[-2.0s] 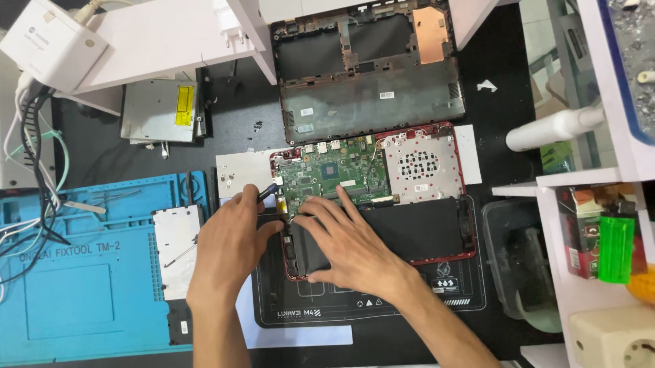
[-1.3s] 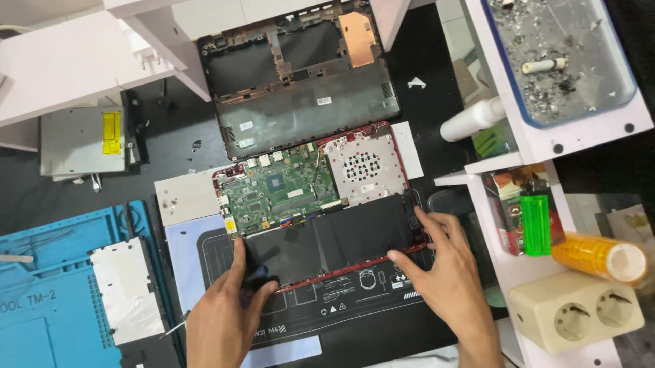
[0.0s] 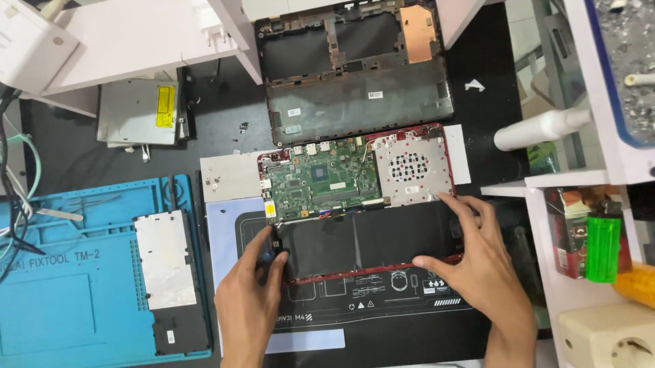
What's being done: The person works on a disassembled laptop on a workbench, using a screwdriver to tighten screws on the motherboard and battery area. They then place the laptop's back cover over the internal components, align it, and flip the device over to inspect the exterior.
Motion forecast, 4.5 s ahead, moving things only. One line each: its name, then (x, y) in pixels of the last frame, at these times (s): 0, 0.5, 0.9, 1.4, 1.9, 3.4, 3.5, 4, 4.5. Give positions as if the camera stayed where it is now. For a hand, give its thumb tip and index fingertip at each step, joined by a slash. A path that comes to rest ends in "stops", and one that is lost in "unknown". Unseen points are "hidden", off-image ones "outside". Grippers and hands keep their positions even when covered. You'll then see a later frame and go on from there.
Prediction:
blue-handled screwdriver: (253, 284) (255, 283) (251, 290) (257, 295) (259, 290) (258, 298) (257, 297) (264, 306) (194, 314)
left hand: (284, 257)/(264, 227) (294, 261)/(283, 234) (286, 269)/(278, 240) (299, 273)/(282, 241) (305, 279)/(290, 237) (302, 277)/(270, 241) (302, 277)/(271, 236) (308, 280)/(298, 251) (198, 294)/(216, 288)
right hand: (417, 262)/(446, 195) (420, 274)/(437, 202) (425, 268)/(435, 203) (407, 249)/(417, 202) (392, 285)/(392, 215) (305, 282)/(292, 221) (305, 283)/(292, 221) (313, 277)/(291, 222) (303, 286)/(287, 237)

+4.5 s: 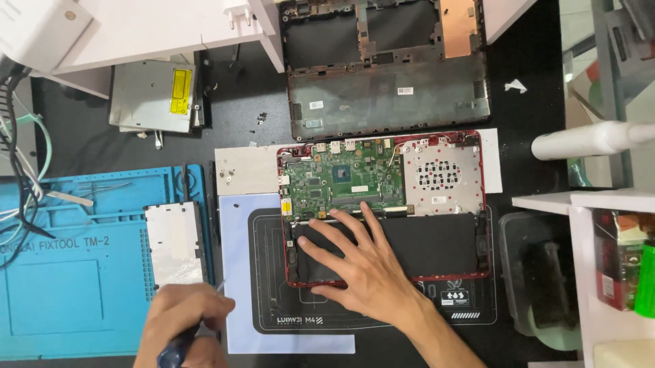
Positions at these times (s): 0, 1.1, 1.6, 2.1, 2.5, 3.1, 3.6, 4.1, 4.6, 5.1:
blue-handled screwdriver: (196, 325) (230, 251) (234, 254) (243, 268) (240, 273) (241, 271) (245, 270) (231, 268) (232, 261) (244, 263)
left hand: (202, 303)/(221, 296) (218, 243)/(220, 241) (214, 254)/(216, 248) (216, 269)/(220, 259) (214, 277)/(217, 266) (203, 270)/(193, 263) (215, 287)/(208, 270) (219, 280)/(210, 274) (223, 271)/(213, 265) (254, 282)/(239, 258)
right hand: (314, 295)/(300, 242) (313, 297)/(301, 243) (312, 284)/(314, 234) (331, 251)/(330, 243) (331, 252)/(334, 248) (336, 261)/(339, 256) (336, 260)/(339, 256) (308, 287)/(302, 253) stops

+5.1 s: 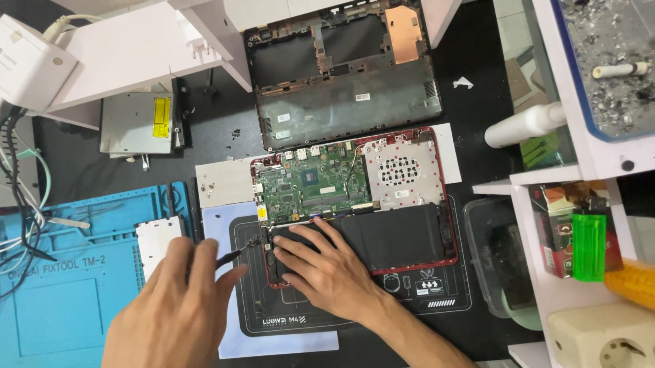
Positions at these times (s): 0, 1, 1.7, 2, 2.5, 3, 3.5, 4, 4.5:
blue-handled screwdriver: (223, 261) (230, 264) (233, 257) (233, 256) (234, 250) (214, 254) (181, 245) (155, 239) (176, 203)
left hand: (232, 277)/(219, 257) (226, 278)/(230, 258) (229, 278)/(220, 262) (220, 281)/(222, 256) (222, 278)/(221, 259) (207, 277)/(187, 271) (163, 256)/(150, 267) (138, 251)/(128, 261) (168, 212)/(157, 219)
right hand: (285, 278)/(279, 251) (289, 279)/(280, 255) (286, 278)/(280, 251) (285, 278)/(279, 252) (289, 280)/(279, 254) (314, 265)/(307, 244) (349, 258)/(366, 203) (321, 278)/(329, 224) (296, 288)/(297, 241)

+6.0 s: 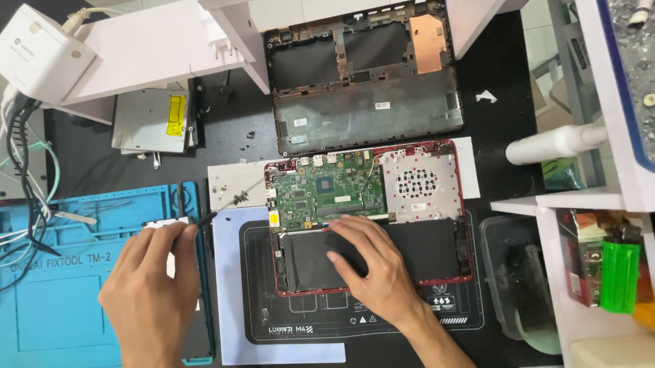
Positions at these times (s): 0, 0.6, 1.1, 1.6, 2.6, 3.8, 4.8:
blue-handled screwdriver: (207, 219) (250, 271) (249, 272) (247, 280) (247, 284) (457, 227) (481, 261)
left hand: (187, 228)/(182, 235) (228, 276)/(223, 278) (226, 277)/(221, 280) (225, 287)/(220, 287) (224, 290)/(218, 288) (447, 245)/(445, 233) (463, 286)/(468, 262)
right hand: (332, 254)/(334, 226) (342, 249)/(342, 239) (339, 253)/(341, 241) (333, 261)/(339, 253) (333, 262)/(333, 256) (427, 277)/(440, 246) (449, 274)/(467, 254)

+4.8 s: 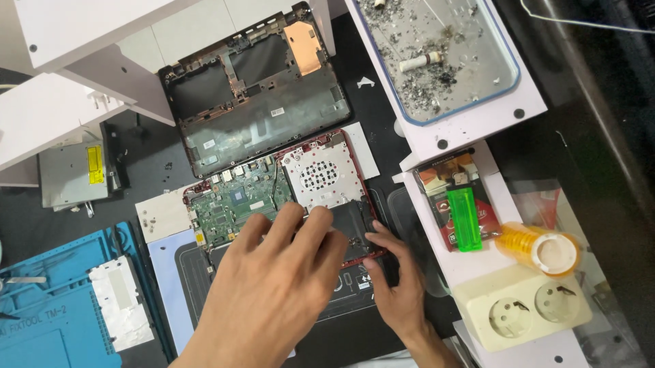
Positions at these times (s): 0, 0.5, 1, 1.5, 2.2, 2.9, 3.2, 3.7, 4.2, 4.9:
blue-handled screwdriver: (333, 243) (334, 252) (328, 252) (339, 210) hidden hidden hidden hidden (242, 211) (183, 290)
left hand: (320, 269)/(319, 247) (320, 277)/(318, 258) (306, 278)/(314, 253) (322, 248)/(319, 233) (351, 253)/(346, 231) (352, 246)/(346, 224) (358, 244)/(352, 222) (358, 242)/(351, 229) (231, 221)/(222, 219) (184, 309)/(185, 308)
right hand: (366, 260)/(375, 237) (367, 257)/(367, 249) (364, 261)/(368, 238) (363, 260)/(362, 239) (364, 273)/(371, 243) (365, 269)/(371, 242) (361, 267)/(369, 240) (366, 269)/(371, 247) (362, 264)/(362, 241) (352, 253)/(362, 217)

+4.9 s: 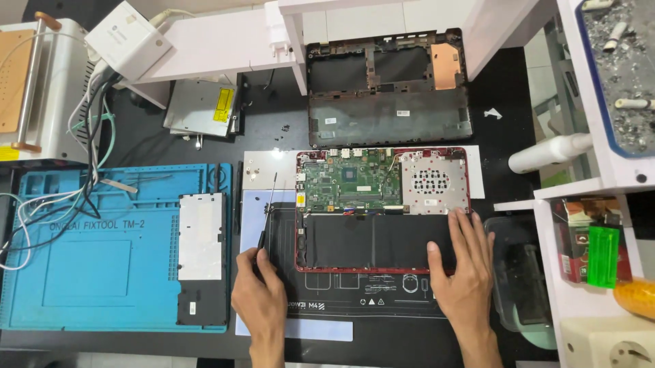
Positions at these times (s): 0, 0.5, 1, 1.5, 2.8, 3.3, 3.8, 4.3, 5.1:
blue-handled screwdriver: (262, 235) (296, 248) (316, 253) (314, 254) (312, 253) (315, 254) (306, 246) (312, 253) (317, 254)
left hand: (262, 253)/(258, 253) (286, 257)/(283, 252) (307, 260)/(305, 255) (308, 262)/(305, 257) (298, 259)/(298, 262) (303, 261)/(303, 263) (297, 257)/(293, 255) (299, 259)/(300, 264) (303, 259)/(303, 263)
right hand: (433, 245)/(453, 215) (372, 230)/(380, 205) (350, 242)/(350, 228) (350, 238)/(348, 229) (356, 232)/(355, 221) (355, 233)/(352, 223) (361, 226)/(364, 216) (355, 230)/(359, 220) (350, 240)/(344, 224)

